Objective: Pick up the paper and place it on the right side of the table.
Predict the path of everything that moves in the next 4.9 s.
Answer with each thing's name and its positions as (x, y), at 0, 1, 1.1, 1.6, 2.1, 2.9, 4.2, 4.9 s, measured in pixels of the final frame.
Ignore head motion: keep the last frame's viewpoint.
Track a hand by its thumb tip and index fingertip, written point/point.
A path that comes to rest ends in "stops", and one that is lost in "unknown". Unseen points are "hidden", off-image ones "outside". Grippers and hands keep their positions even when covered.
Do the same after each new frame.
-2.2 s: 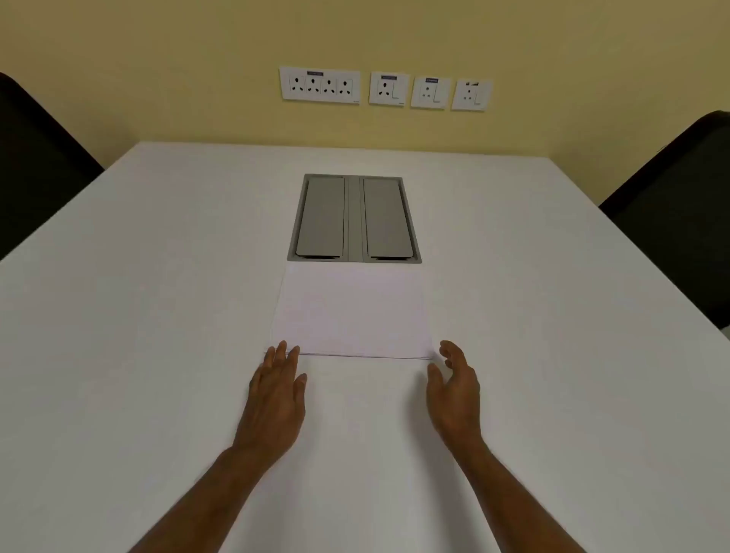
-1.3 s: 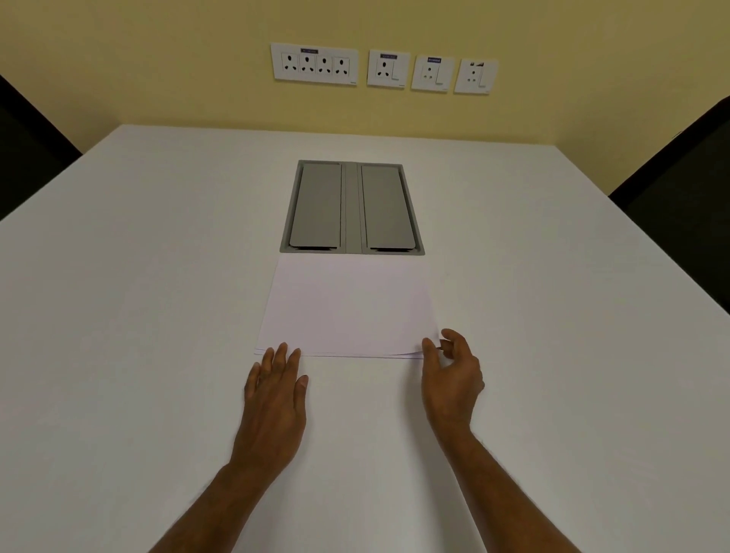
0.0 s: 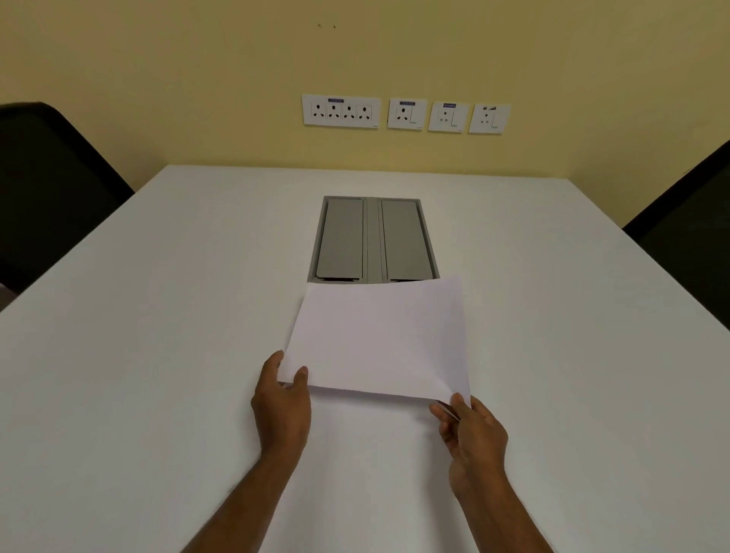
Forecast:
white paper sheet: (380, 337) (480, 412) (533, 448) hidden hidden hidden hidden hidden
left hand: (301, 369)/(281, 353) (278, 456)/(279, 448) (283, 497)/(281, 479) unknown
right hand: (453, 398)/(460, 395) outside/(660, 541) outside unknown

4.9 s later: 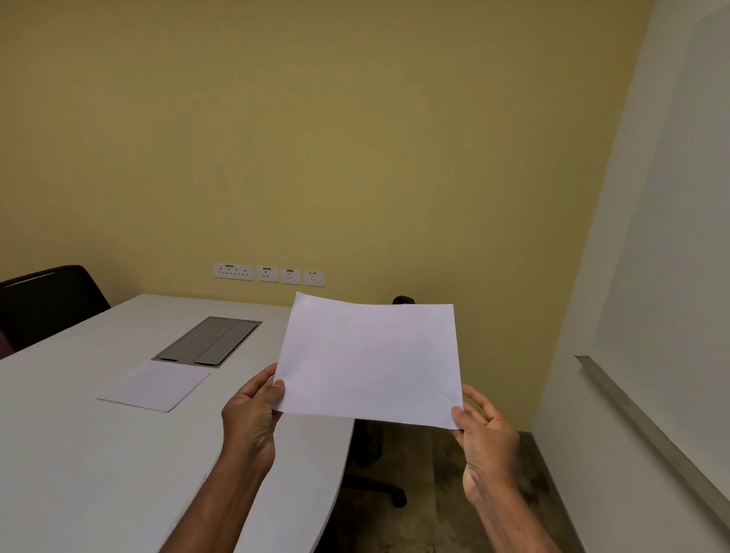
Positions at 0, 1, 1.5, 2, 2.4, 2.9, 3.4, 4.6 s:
white paper sheet: (371, 360) (332, 322) (313, 328) (315, 352) (319, 367) stops
left hand: (283, 387)/(278, 370) (282, 334)/(272, 329) (270, 332)/(263, 328) (278, 354)/(272, 352) (284, 364)/(279, 361) (282, 372)/(278, 367) (270, 365)/(270, 363) (277, 301)/(258, 281)
right hand: (450, 410)/(465, 389) (379, 342)/(383, 336) (348, 352)/(349, 344) (343, 369)/(347, 364) (346, 381)/(349, 374) (343, 383)/(345, 379) (342, 379)/(351, 375) (308, 303)/(311, 290)

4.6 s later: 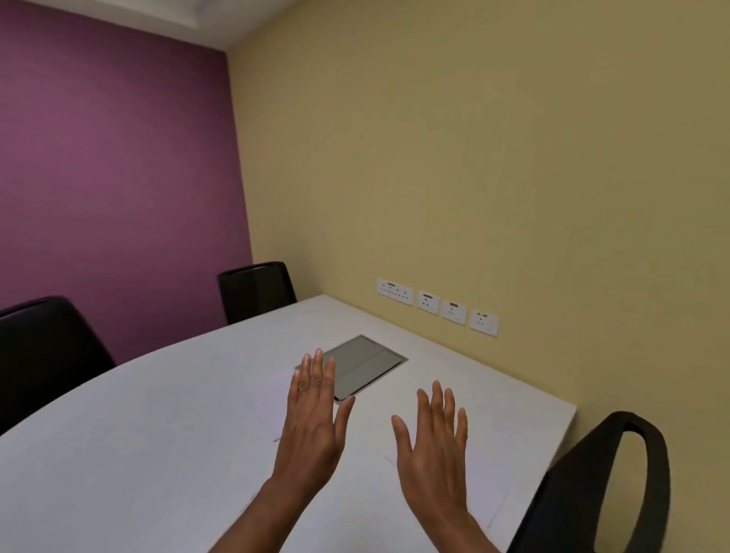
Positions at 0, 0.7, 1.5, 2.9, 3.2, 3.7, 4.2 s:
left hand: (349, 399)/(329, 356) (13, 458)/outside outside outside outside outside (17, 350)/(40, 322)
right hand: (400, 417)/(421, 387) (83, 462)/(169, 392) outside outside outside outside (21, 370)/(63, 359)

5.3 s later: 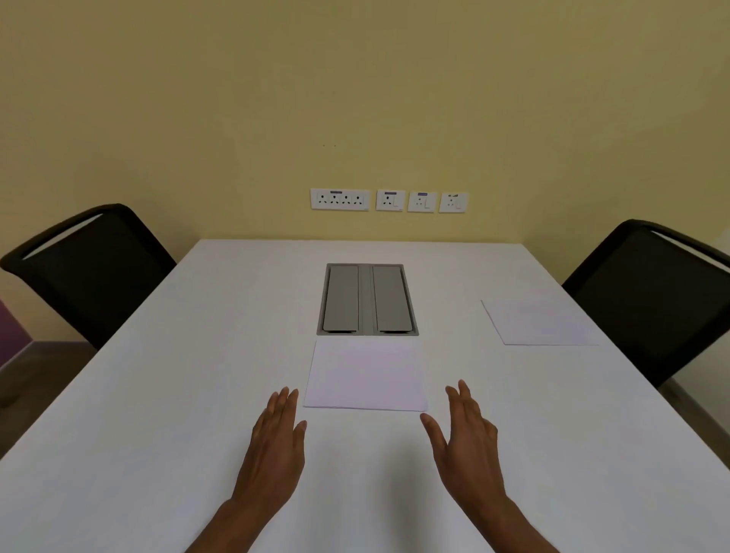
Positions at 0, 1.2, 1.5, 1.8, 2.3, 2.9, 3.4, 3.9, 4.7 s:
white paper sheet: (366, 372) (366, 372) (366, 372) (366, 375) (365, 373) (359, 373) (352, 392) (350, 396) (405, 380)
left hand: (299, 421)/(291, 385) (303, 406)/(300, 393) (303, 405)/(301, 392) (303, 403)/(304, 391) (313, 393)/(303, 391) (302, 379)/(302, 377) (293, 394)/(295, 389) (287, 406)/(285, 395) (311, 419)/(307, 384)
right hand: (429, 415)/(448, 389) (404, 409)/(420, 395) (403, 414)/(416, 402) (405, 414)/(413, 398) (404, 414)/(412, 403) (405, 405)/(420, 395) (404, 405)/(416, 417) (400, 422)/(399, 413) (494, 442)/(500, 434)

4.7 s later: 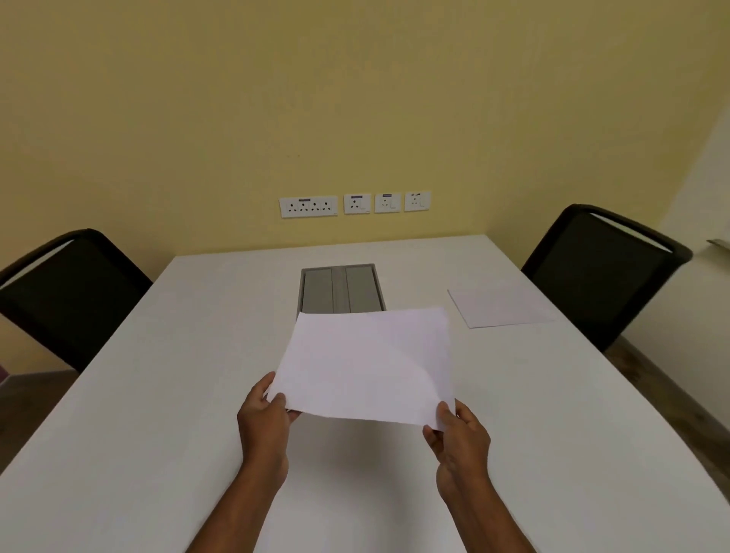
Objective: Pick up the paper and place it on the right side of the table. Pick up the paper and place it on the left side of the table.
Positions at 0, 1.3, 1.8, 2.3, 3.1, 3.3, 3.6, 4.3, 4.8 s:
white paper sheet: (367, 365) outside outside outside outside stops
left hand: (282, 404)/(277, 374) outside/(467, 520) outside outside outside outside outside outside (454, 535)/(447, 466)
right hand: (439, 404)/(442, 397) outside outside outside outside outside outside outside outside/(653, 546)

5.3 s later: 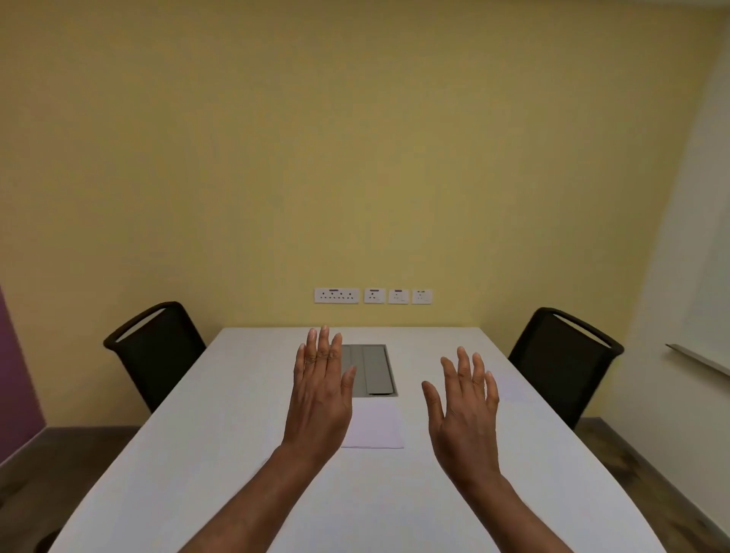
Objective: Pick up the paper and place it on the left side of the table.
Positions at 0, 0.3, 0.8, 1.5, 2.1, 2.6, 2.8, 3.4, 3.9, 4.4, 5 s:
left hand: (347, 370)/(334, 335) (311, 360)/(297, 324) (306, 379)/(289, 347) (315, 422)/(302, 406) (320, 449)/(316, 433) (317, 444)/(314, 434) (314, 444)/(311, 436) (313, 439)/(310, 434) (314, 435)/(311, 428) (328, 432)/(316, 426) (323, 435)/(315, 427)
right hand: (431, 387)/(446, 361) (377, 367)/(394, 340) (381, 367)/(390, 343) (391, 421)/(404, 407) (389, 445)/(400, 434) (389, 450)/(396, 446) (390, 453)/(396, 448) (391, 452)/(396, 449) (390, 450)/(395, 449) (390, 450)/(396, 449) (403, 430)/(413, 440)

